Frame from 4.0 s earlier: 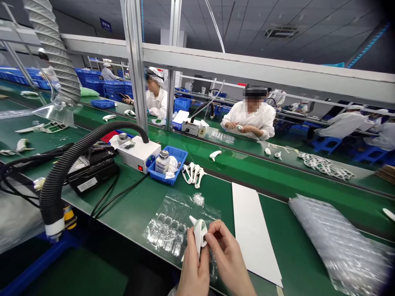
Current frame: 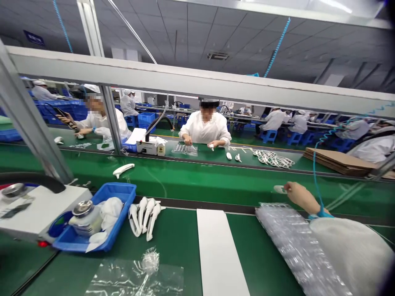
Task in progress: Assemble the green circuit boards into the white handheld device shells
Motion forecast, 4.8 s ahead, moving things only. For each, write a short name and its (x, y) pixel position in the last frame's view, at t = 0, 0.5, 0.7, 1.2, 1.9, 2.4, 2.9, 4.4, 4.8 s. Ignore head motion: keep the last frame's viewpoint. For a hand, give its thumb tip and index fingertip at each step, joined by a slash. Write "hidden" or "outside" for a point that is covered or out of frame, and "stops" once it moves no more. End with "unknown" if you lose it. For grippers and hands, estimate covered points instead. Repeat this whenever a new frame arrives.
right hand: (282, 184)/(283, 189) outside outside outside outside outside outside unknown

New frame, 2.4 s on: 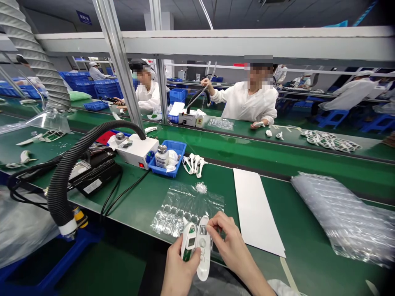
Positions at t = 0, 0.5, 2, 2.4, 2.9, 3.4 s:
white device shell with green circuit board: (188, 242) (188, 244) (46, 284) (51, 282) (68, 275) (88, 284)
white front cover with buttons: (204, 248) (202, 251) (69, 264) (74, 263) (98, 265) (115, 279)
small clear display lens: (205, 229) (202, 231) (63, 255) (69, 253) (93, 253) (116, 256)
left hand: (199, 246)/(199, 245) (198, 248)/(197, 245) (34, 270)/(63, 267) (38, 269)/(68, 265) (54, 261)/(81, 256) (84, 260)/(104, 257)
right hand: (209, 224)/(210, 235) (203, 230)/(212, 237) (69, 245)/(67, 266) (73, 245)/(71, 263) (100, 246)/(93, 269) (121, 261)/(108, 277)

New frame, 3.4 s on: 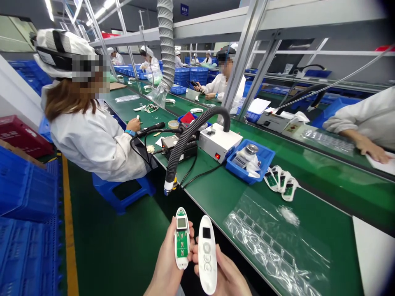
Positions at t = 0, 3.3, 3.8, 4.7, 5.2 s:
white device shell with green circuit board: (181, 238) hidden hidden (190, 231) (196, 240)
white front cover with buttons: (207, 254) hidden hidden (207, 239) (214, 252)
white wiping cloth: (253, 165) (258, 152) (277, 150) (251, 189) (226, 251)
small clear display lens: (206, 233) hidden hidden (208, 221) (216, 229)
right hand: (215, 243)/(198, 245) (269, 141)/(266, 144) (289, 129)/(285, 138) (249, 178)/(241, 170) (227, 244)/(216, 249)

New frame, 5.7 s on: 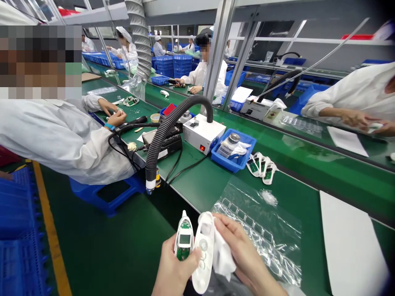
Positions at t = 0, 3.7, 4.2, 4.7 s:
white device shell with green circuit board: (184, 240) hidden hidden (341, 273)
white front cover with buttons: (203, 252) hidden hidden (343, 294)
white wiping cloth: (222, 255) hidden hidden (265, 158)

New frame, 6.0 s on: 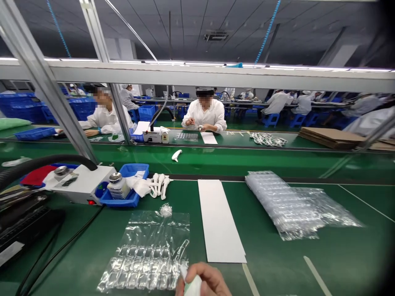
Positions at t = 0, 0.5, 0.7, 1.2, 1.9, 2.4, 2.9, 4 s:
white device shell with green circuit board: (174, 262) (173, 266) (172, 268) (206, 236) (209, 257) (211, 263) (213, 267) (213, 270)
white front cover with buttons: (180, 264) (177, 268) (176, 270) (211, 239) (211, 256) (212, 262) (214, 266) (213, 269)
small clear display lens: hidden hidden (176, 251) (191, 246) (210, 240) (211, 246) (213, 249) (212, 253)

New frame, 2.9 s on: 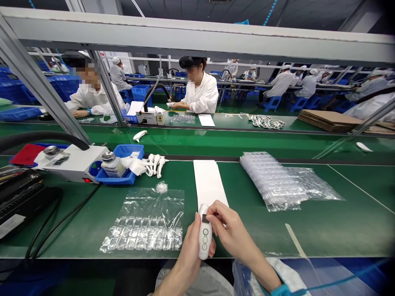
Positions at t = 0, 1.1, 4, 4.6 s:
right hand: (210, 214)/(210, 223) (209, 216)/(210, 224) (230, 184)/(225, 177) (226, 186)/(224, 180)

